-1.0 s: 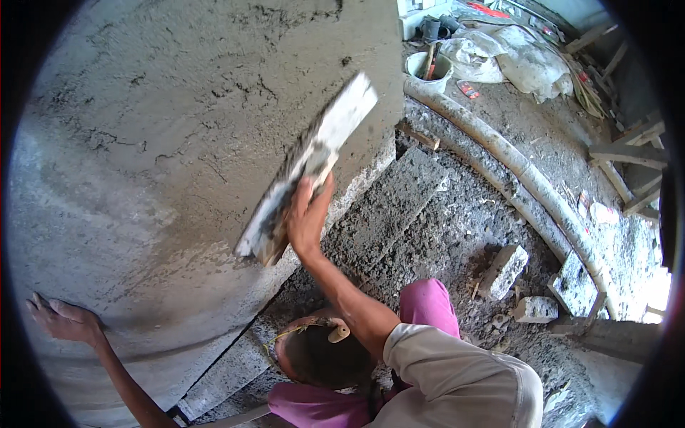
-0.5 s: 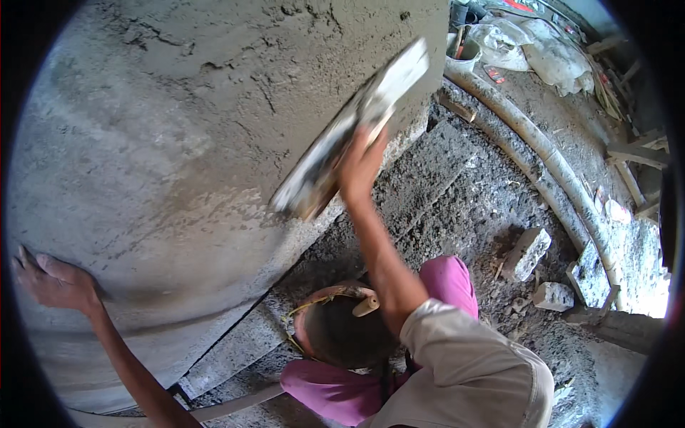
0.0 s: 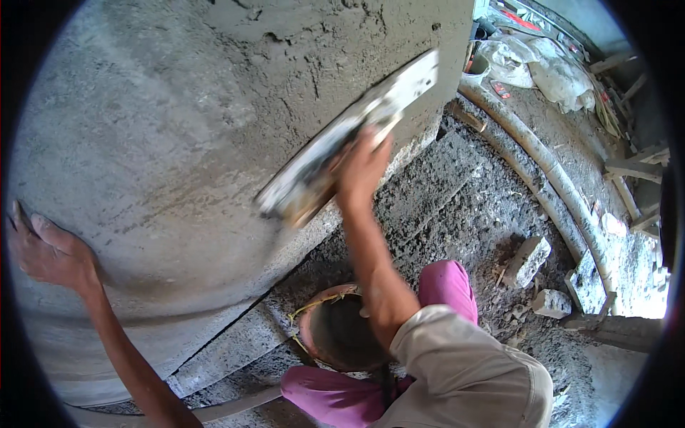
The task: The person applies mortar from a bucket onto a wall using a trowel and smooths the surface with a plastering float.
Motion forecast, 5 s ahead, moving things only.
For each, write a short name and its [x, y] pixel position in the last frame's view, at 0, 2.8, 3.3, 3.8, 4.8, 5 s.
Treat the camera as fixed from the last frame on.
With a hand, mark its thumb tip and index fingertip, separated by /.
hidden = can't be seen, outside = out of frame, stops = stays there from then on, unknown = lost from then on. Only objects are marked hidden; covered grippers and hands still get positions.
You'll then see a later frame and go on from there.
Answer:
long plastering float: [348, 137] [387, 121] [302, 179] [414, 98] [435, 73] [416, 78]
right hand: [367, 136]/[371, 132] [412, 107]/[409, 109] [302, 189]/[315, 180] [432, 89]/[426, 94] [457, 65]/[450, 70] [427, 85]/[428, 82]

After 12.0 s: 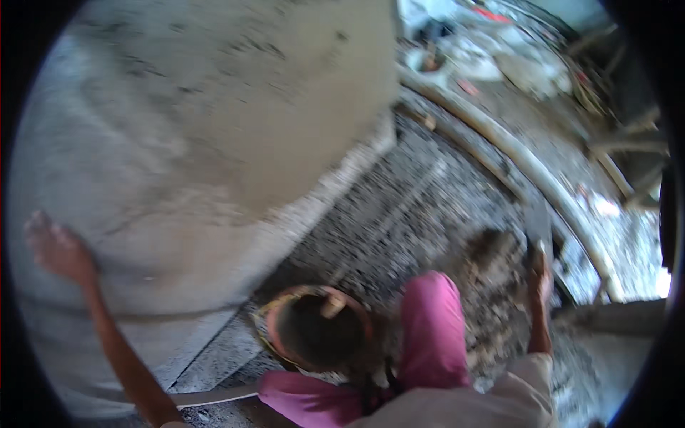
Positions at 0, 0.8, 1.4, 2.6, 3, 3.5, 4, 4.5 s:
clear plastic cup: hidden hidden hidden hidden outside outside [266, 365] outside
left hand: [55, 226]/[38, 211] [196, 315]/[182, 304] outside outside outside outside [261, 379]/[248, 365] outside
right hand: [535, 273]/[544, 253] [398, 246]/[372, 230] [330, 292]/[324, 292] [314, 320]/[300, 318] [333, 321]/[319, 322] [268, 344]/[273, 346] [282, 316]/[280, 325] [315, 315]/[305, 312]

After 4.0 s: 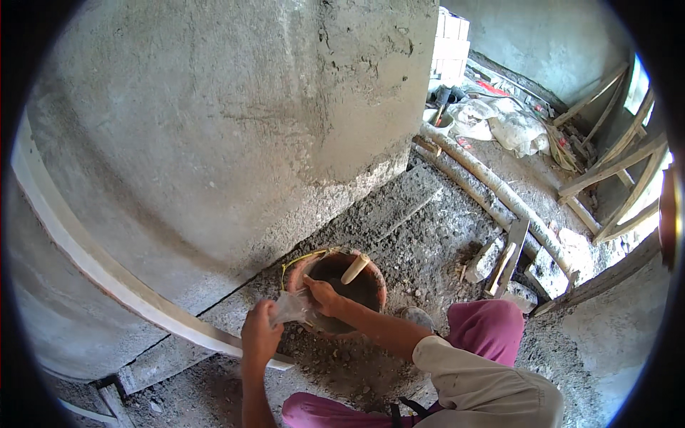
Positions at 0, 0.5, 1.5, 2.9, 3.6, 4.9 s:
orange mortar bucket: [337, 292] [337, 292] [337, 292] [323, 336] [319, 338] [317, 331]
wooden-handled trowel: [353, 270] [353, 270] [413, 212] [302, 280] [377, 248] [322, 276]
clear plastic cup: [290, 308] [229, 395] hidden hidden hidden hidden
left hand: [280, 325]/[271, 306] [231, 401]/[218, 396] [275, 326]/[267, 326] [290, 378]/[297, 377] [285, 378]/[293, 378] [290, 357]/[288, 357]
right hand: [303, 278]/[298, 288] [331, 286]/[321, 283] [428, 228]/[429, 220] [320, 278]/[320, 280] [396, 241]/[393, 239] [352, 267]/[337, 257]

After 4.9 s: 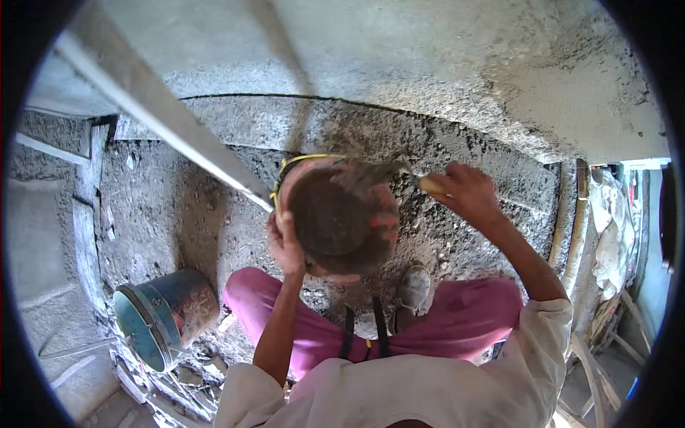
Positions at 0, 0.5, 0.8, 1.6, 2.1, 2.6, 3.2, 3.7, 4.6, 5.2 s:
orange mortar bucket: [337, 217] [332, 225] [334, 228] [341, 228] [343, 225] [346, 230] stops
wooden-handled trowel: [401, 174] [368, 223] [342, 257] [364, 201] [362, 227] [359, 248] [345, 223] [377, 201] [371, 253] [365, 245]
left hand: [285, 218]/[284, 212] [294, 219]/[294, 227] [293, 220]/[294, 227] [296, 213]/[298, 218] [302, 209]/[303, 210] [308, 215]/[308, 218] [304, 215]/[299, 228] [314, 219]/[305, 234] [311, 216]/[303, 230] [304, 215]/[297, 231]
right hand: [435, 196]/[434, 173] [376, 244]/[376, 227] [344, 264]/[351, 260] [362, 224]/[367, 214] [360, 239]/[365, 236] [355, 267]/[361, 264] [343, 243]/[345, 237] [388, 223]/[391, 219] [373, 256]/[383, 249] [361, 257]/[365, 254]

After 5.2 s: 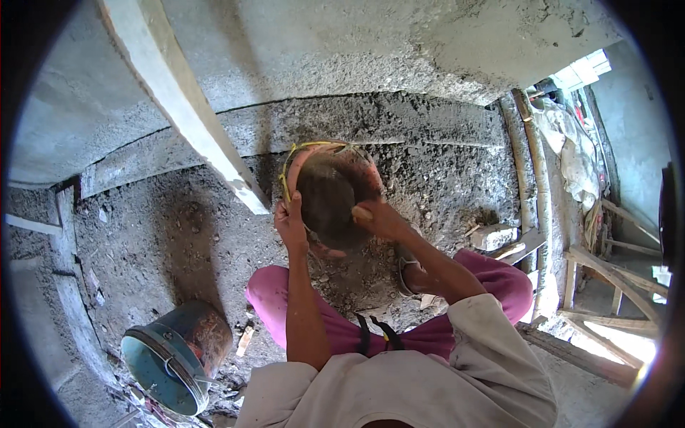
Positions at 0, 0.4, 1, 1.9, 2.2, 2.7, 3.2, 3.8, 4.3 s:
orange mortar bucket: [334, 199] [332, 200] [332, 198] [336, 200] [335, 199] [333, 198] [310, 196] [324, 192] [493, 169]
wooden-handled trowel: [354, 211] [346, 222] [350, 223] [354, 217] [355, 219] [352, 226] [387, 195] [398, 138] [573, 208]
left hand: [294, 194]/[291, 212] [293, 197]/[290, 213] [292, 194]/[289, 213] [296, 195]/[295, 210] [296, 195]/[293, 211] [293, 196]/[292, 210] [279, 213]/[266, 212] [298, 224]/[287, 215] [491, 208]/[417, 153]
right hand: [355, 222]/[356, 221] [355, 234]/[357, 225] [362, 231]/[363, 220] [359, 226]/[361, 215] [356, 228]/[358, 223] [360, 236]/[359, 222] [397, 222]/[388, 190] [426, 197]/[421, 173] [597, 264]/[589, 254]

